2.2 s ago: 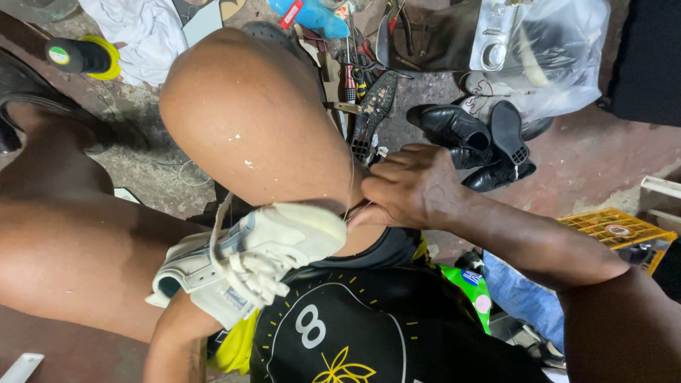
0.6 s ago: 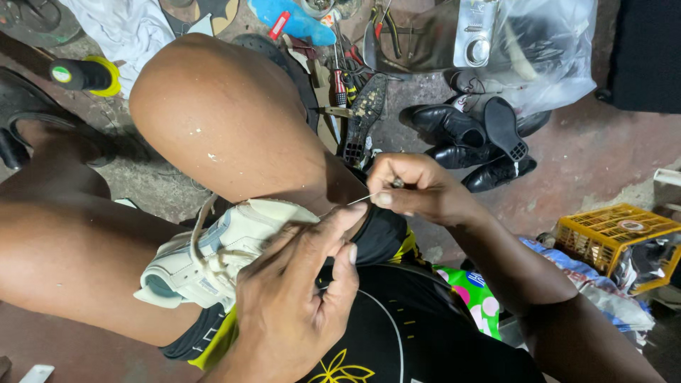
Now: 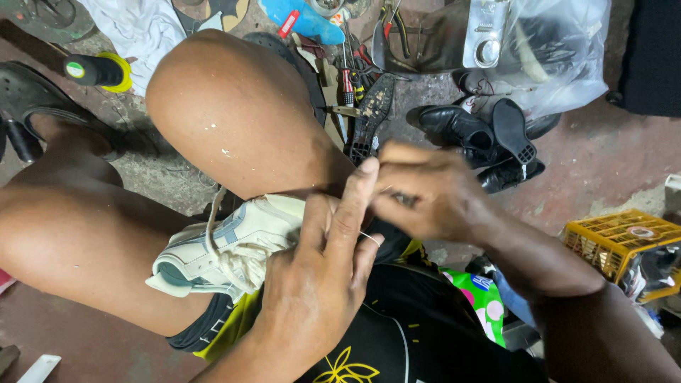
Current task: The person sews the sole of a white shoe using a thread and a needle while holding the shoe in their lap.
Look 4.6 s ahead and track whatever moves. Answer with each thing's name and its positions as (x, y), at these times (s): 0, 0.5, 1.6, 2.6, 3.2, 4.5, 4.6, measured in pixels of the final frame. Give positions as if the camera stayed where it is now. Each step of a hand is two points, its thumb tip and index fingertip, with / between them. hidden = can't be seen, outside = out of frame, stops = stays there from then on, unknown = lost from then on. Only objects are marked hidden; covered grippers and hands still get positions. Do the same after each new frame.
white sneaker: (234, 247) (235, 245) (263, 233) (259, 249) (254, 251) (256, 259) (259, 260)
stitching awl needle: (402, 198) hidden (360, 214) (344, 199) (338, 199) (379, 214) (381, 203)
white sewing thread: (369, 236) (387, 213) (317, 239) (297, 228) (171, 330) (354, 218) (341, 213)
left hand: (377, 244)/(363, 168) (386, 240)/(368, 159) (228, 276)/(233, 269) (192, 312)/(192, 304) (133, 356)/(143, 371) (228, 290)/(231, 278) (229, 289)/(232, 277)
right hand: (385, 190)/(385, 187) (493, 124)/(468, 110) (330, 237)/(322, 178) (319, 236)/(299, 186) (317, 232)/(300, 190) (363, 268)/(329, 185) (347, 273)/(325, 175)

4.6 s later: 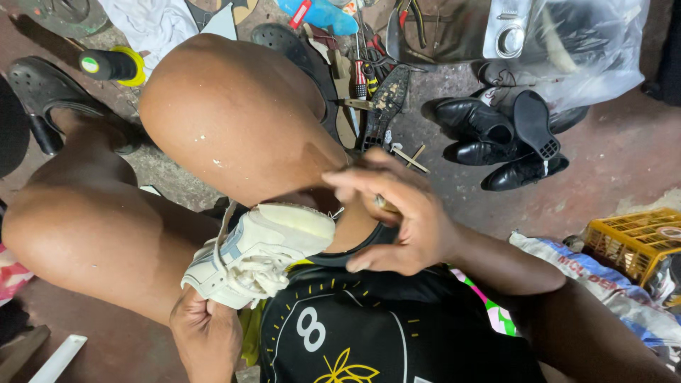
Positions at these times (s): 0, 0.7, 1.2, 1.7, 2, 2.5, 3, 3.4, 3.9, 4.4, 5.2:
white sneaker: (261, 253) (256, 256) (258, 252) (261, 255) (266, 261) (254, 249) (243, 289) (222, 318) (216, 316) (209, 310) (256, 258)
stitching awl needle: (381, 202) (340, 205) (341, 191) (377, 162) (341, 161) (348, 149) (391, 166) (362, 185) (194, 330) (185, 344) (275, 266)
white sewing thread: (338, 213) (335, 216) (345, 209) (356, 200) (331, 223) (119, 269) (114, 298) stops
left hand: (231, 282)/(234, 270) (246, 292)/(253, 271) (245, 289)/(247, 270) (242, 290)/(244, 268) (246, 297)/(247, 273) (215, 303)/(122, 275) (257, 332)/(218, 198) outside/(211, 220) outside/(201, 220) (198, 376)/(189, 231) (267, 273)/(244, 209)
right hand: (344, 273)/(324, 173) (311, 253)/(302, 200) (306, 235)/(301, 194) (366, 181)/(369, 191) (325, 170)/(339, 184) (338, 134)/(350, 158) (409, 120)/(373, 159) (370, 157)/(360, 177) (259, 303)/(216, 302) (261, 321)/(204, 318) (325, 253)/(289, 252)

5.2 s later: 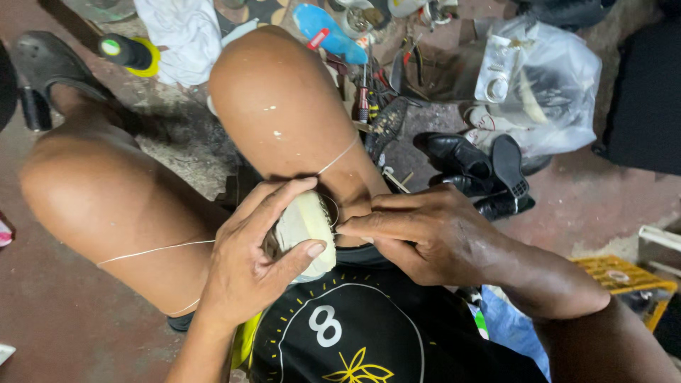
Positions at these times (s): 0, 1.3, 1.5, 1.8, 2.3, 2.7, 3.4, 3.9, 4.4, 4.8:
white sneaker: (306, 234) (333, 227) (325, 250) (332, 239) (319, 240) (318, 248) (313, 242) (286, 244) (306, 246) (288, 251)
stitching awl needle: (340, 234) hidden hidden hidden hidden hidden hidden (392, 198) (404, 209) (383, 222)
white sewing thread: (160, 249) (160, 249) (160, 249) (160, 249) (154, 272) (278, 270) (186, 294) (176, 306) (184, 291) (167, 294)
left hand: (320, 246)/(308, 184) (354, 231)/(331, 181) (257, 255)/(251, 215) (284, 271)/(287, 263) (305, 291)/(309, 270) (221, 306)/(205, 307) (300, 266)/(292, 258) (281, 278)/(286, 278) (305, 270)/(309, 252) (293, 275)/(300, 261)
right hand: (374, 234)/(345, 228) (397, 232)/(394, 223) (403, 233)/(398, 229) (421, 218)/(405, 211) (325, 278)/(336, 253) (338, 246)/(354, 246) (329, 254)/(347, 253) (303, 280)/(307, 270) (410, 226)/(400, 206) (416, 224)/(395, 215)

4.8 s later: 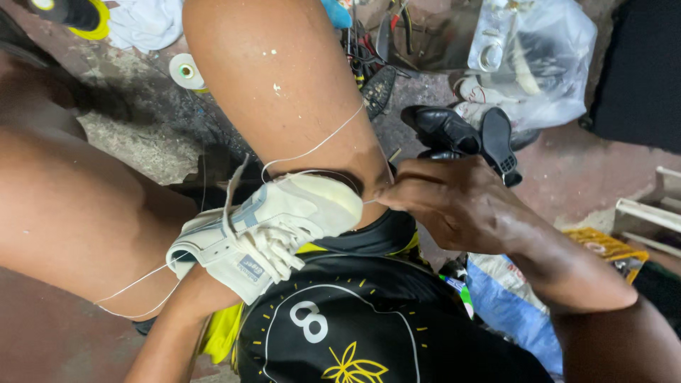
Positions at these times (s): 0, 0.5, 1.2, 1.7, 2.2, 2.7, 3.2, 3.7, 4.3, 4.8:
white sneaker: (268, 234) (264, 228) (261, 225) (269, 240) (265, 247) (295, 223) (288, 218) (296, 197) (281, 178) (270, 191)
stitching awl needle: (372, 201) (358, 198) (354, 193) (371, 193) (386, 193) (406, 196) (394, 185) (380, 172) hidden hidden
white sewing thread: (133, 284) (131, 283) (132, 282) (320, 156) (308, 158) (378, 202) (376, 227) (324, 131) (310, 202) (382, 195)
left hand: (274, 259)/(282, 244) (273, 255)/(278, 241) (266, 253)/(269, 234) (256, 246)/(261, 225) (248, 256)/(256, 235) (298, 278)/(309, 252) (373, 234)/(384, 212) (345, 222)/(325, 176) (329, 245)/(309, 194) (310, 214)/(313, 158)
right hand: (407, 204)/(385, 194) (415, 211)/(367, 192) (393, 208)/(358, 188) (374, 231)/(383, 211) (374, 213)/(415, 178) (396, 207)/(425, 184) (402, 227)/(392, 205) (333, 199)/(331, 184) (341, 195)/(336, 167) (460, 188)/(440, 193)

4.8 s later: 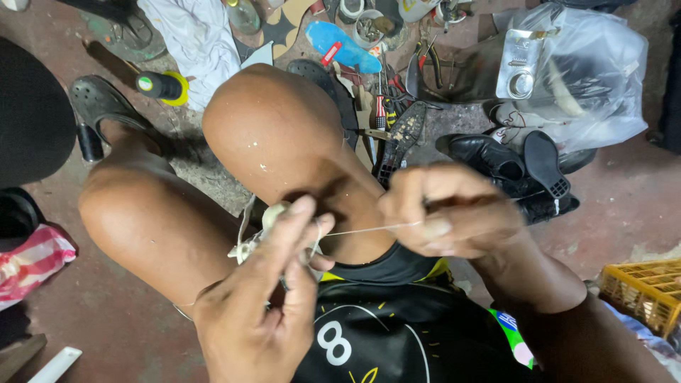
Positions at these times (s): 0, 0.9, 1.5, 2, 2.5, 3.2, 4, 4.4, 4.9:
white sneaker: (268, 232) (293, 232) (304, 228) (323, 250) (334, 239) (312, 257) (310, 240) (309, 246) (297, 264)
white sewing thread: (367, 230) (387, 176) (375, 236) (252, 274) (236, 317) (213, 319) (202, 326) (267, 296) (362, 228)
left hand: (300, 249)/(297, 206) (367, 257)/(316, 171) (380, 239)/(342, 163) (267, 291)/(233, 259) (266, 325)/(239, 306) (263, 312)/(250, 311) (252, 301)/(248, 284) (279, 286)/(284, 277) (274, 280)/(273, 265)
right hand: (428, 226)/(416, 229) (493, 56)/(494, 60) (396, 230)/(385, 207) (378, 268)/(360, 209) (386, 224)/(374, 179) (363, 253)/(348, 202) (362, 231)/(351, 180) (357, 257)/(340, 192) (369, 272)/(348, 192)

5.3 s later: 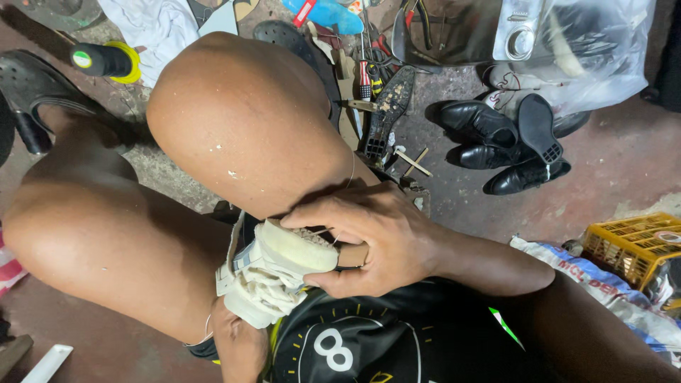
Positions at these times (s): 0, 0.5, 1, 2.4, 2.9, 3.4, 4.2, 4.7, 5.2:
white sneaker: (275, 271) (279, 270) (280, 262) (222, 315) (226, 313) (223, 316) (240, 296) (248, 297) (248, 294)
stitching awl needle: (349, 222) (341, 223) (379, 198) (206, 345) (204, 345) (194, 349) (240, 317) (262, 305) (300, 286)
white sewing thread: (332, 236) (338, 232) (346, 227) (314, 200) stops
left hand: (265, 291)/(272, 273) (265, 297)/(265, 281) (219, 314)/(126, 318) (191, 375)/(189, 231) (199, 378)/(193, 231) (185, 378)/(193, 236) (238, 356)/(206, 220) (230, 343)/(231, 224) (253, 327)/(228, 226)
right hand: (316, 281)/(290, 219) (316, 267)/(295, 218) (352, 213)/(357, 216) (266, 331)/(206, 343) (264, 339)/(203, 344) (258, 347)/(196, 351) (302, 327)/(238, 321) (317, 304)/(269, 302) (326, 296)/(277, 287)

